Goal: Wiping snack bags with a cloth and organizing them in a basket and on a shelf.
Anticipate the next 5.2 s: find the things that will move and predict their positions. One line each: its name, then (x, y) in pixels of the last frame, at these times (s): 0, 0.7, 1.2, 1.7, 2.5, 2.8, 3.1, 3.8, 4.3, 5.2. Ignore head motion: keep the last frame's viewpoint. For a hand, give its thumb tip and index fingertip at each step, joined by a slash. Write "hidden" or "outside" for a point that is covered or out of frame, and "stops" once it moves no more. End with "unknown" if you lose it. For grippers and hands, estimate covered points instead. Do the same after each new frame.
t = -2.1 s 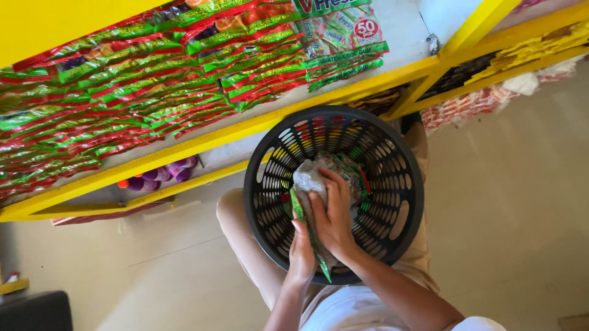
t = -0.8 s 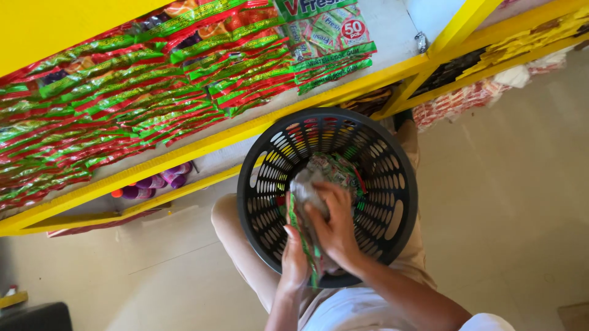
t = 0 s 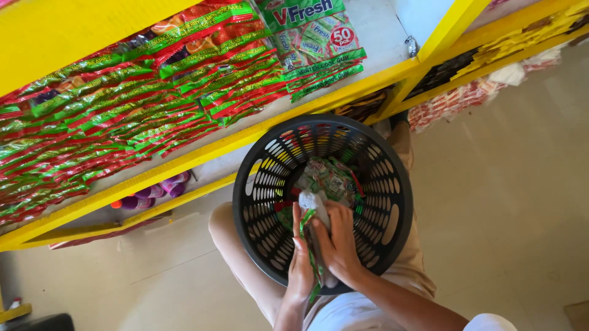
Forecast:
green VFresh gum bag: (310, 246) (309, 237) (294, 230) (297, 228) (295, 231) (305, 238) (299, 238) (306, 240) (294, 236) (308, 233)
grey cloth: (315, 211) (315, 218) (307, 239) (308, 230) (308, 233) (313, 201) (309, 223) (313, 202) (304, 229) (349, 215)
left hand: (294, 238)/(294, 205) (301, 239)/(305, 212) (274, 225)/(272, 198) (284, 233)/(278, 200) (281, 230)/(277, 199) (288, 237)/(289, 203) (284, 234)/(286, 200) (288, 238)/(292, 204) (276, 232)/(285, 202) (299, 238)/(307, 226)
right hand: (317, 221)/(320, 210) (315, 223)/(319, 213) (306, 244)/(313, 234) (307, 239)/(314, 228) (307, 239)/(314, 228) (315, 202)/(320, 193) (310, 226)/(316, 214) (314, 209)/(319, 198) (309, 232)/(316, 219) (341, 189)/(339, 187)

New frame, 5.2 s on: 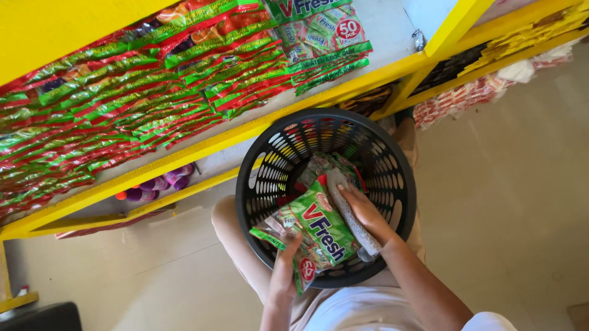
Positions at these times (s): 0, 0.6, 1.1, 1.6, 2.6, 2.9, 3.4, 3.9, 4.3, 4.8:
green VFresh gum bag: (308, 230) (311, 221) (311, 226) (306, 220) (318, 225) (310, 226) (308, 222) (312, 208) (326, 194) (315, 208)
grey cloth: (350, 213) (365, 189) (315, 185) (307, 215) (347, 193) (356, 200) (358, 199) (362, 199) (358, 201) (348, 220)
left hand: (299, 235)/(307, 223) (288, 224)/(304, 213) (293, 228)/(313, 211) (299, 230)/(316, 215) (298, 234)/(315, 218) (279, 231)/(301, 217) (276, 224)/(296, 215) (270, 223)/(277, 202) (322, 231)/(324, 230) (338, 227)/(318, 226)
right hand: (343, 187)/(341, 186) (367, 173)/(369, 168) (321, 195)/(326, 174) (311, 225)/(316, 205) (343, 177)/(352, 167) (352, 184)/(345, 183) (345, 188)/(343, 177) (350, 188)/(349, 177) (344, 191)/(350, 181) (348, 201)/(334, 202)

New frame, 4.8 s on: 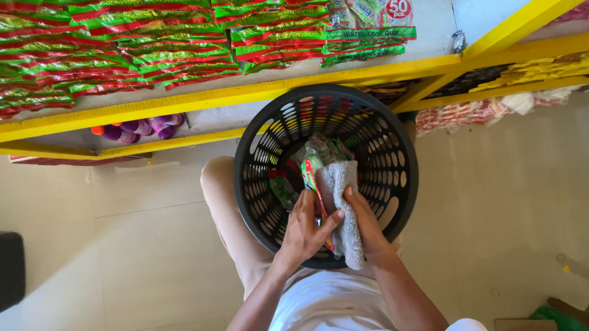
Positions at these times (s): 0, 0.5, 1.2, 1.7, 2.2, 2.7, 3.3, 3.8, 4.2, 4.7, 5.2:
green VFresh gum bag: (317, 188) (307, 181) (313, 204) (308, 202) (305, 203) (304, 207) (300, 205) (304, 206) (299, 210) (287, 207) (287, 198)
grey cloth: (345, 207) (336, 190) (329, 177) (321, 179) (324, 178) (326, 181) (344, 188) (343, 191) (329, 185) (301, 196) (301, 208)
left hand: (339, 212)/(318, 207) (304, 192)/(299, 167) (309, 205)/(316, 187) (301, 204)/(308, 183) (292, 210)/(305, 188) (289, 211)/(302, 190) (264, 207)/(300, 197) (294, 210)/(292, 195) (293, 206)/(301, 199) (286, 211)/(291, 200) (282, 213)/(290, 201)
right hand: (351, 188)/(334, 187) (358, 179)/(338, 166) (327, 180)/(337, 167) (320, 179)/(330, 170) (322, 171)/(329, 166) (323, 179)/(330, 166) (347, 164)/(340, 160) (345, 170)/(335, 168) (329, 181)/(333, 176) (299, 206)/(310, 185) (288, 222)/(293, 197)

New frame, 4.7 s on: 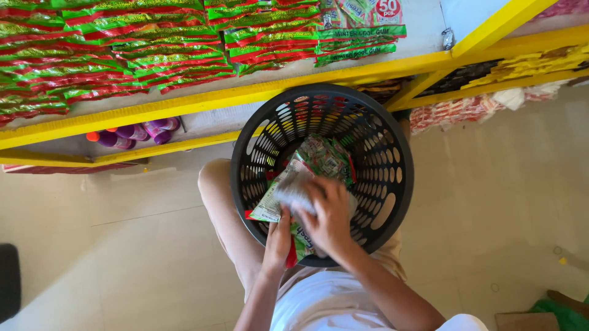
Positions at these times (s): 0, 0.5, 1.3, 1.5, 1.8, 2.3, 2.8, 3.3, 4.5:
green VFresh gum bag: (285, 207) (285, 198) (289, 202) (285, 204) (281, 200) (267, 194) (268, 196) (275, 194) (314, 181)
grey cloth: (299, 195) (299, 207) (321, 222) (319, 221) (316, 217) (387, 173) (392, 153) stops
left hand: (284, 211)/(288, 200) (280, 213)/(288, 201) (281, 202)/(296, 195) (277, 204)/(295, 197) (272, 200)/(294, 194) (255, 197)/(253, 184) (254, 198)/(254, 185) (262, 194)/(265, 183) (292, 210)/(298, 187)
right hand: (297, 205)/(307, 184) (286, 221)/(291, 195) (317, 190)/(316, 173) (312, 197)/(312, 183) (317, 196)/(315, 187) (407, 146)/(416, 143) (427, 124)/(443, 110) (332, 191)/(346, 152) (346, 206)/(341, 189)

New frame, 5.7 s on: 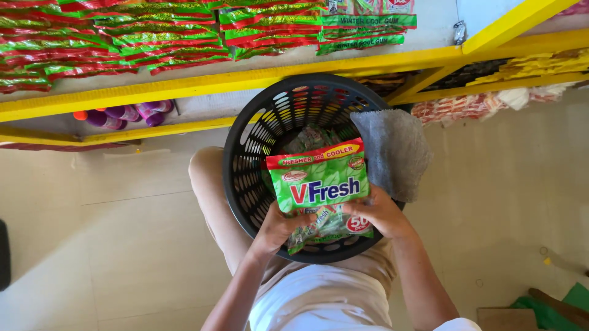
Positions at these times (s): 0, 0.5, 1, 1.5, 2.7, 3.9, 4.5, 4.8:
green VFresh gum bag: (320, 195) (314, 199) (323, 191) (325, 207) (320, 191) (355, 166) (426, 23) outside
left hand: (315, 218)/(314, 199) (305, 204)/(309, 195) (310, 210)/(316, 203) (309, 207)/(313, 197) (306, 200)/(309, 185) (314, 187)/(301, 150) (349, 105)/(358, 86) (344, 69)/(348, 48)
right hand: (345, 206)/(341, 190) (339, 204)/(337, 176) (349, 189)/(345, 174) (340, 193)/(339, 182) (340, 207)/(343, 173) (379, 173)/(376, 153) (442, 53)/(434, 41) outside

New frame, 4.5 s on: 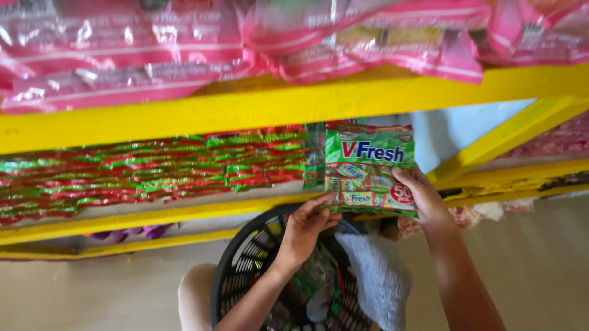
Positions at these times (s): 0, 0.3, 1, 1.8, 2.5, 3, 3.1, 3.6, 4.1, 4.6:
green VFresh gum bag: (370, 169) (352, 139) (337, 124) (337, 130) (318, 132) stops
grey cloth: (379, 276) (379, 276) (379, 276) (379, 276) (379, 276) (361, 245) (359, 243) (345, 271) (298, 265) (317, 242)
left hand: (327, 213)/(333, 196) (321, 184)/(323, 168) (334, 180)/(311, 151) (337, 188)/(310, 161) (303, 237)/(298, 222) outside/(343, 320) outside/(336, 316) (319, 284)/(301, 244) (294, 252)/(304, 246) (278, 242)/(261, 224)
right hand: (397, 171)/(391, 160) (378, 133)/(372, 127) (344, 129)/(344, 125) (318, 135)/(323, 123) (360, 198)/(362, 187) (347, 224)/(360, 193) (348, 222)/(362, 193) (325, 247)/(329, 241) (333, 223)/(315, 217) (319, 234)/(320, 224)

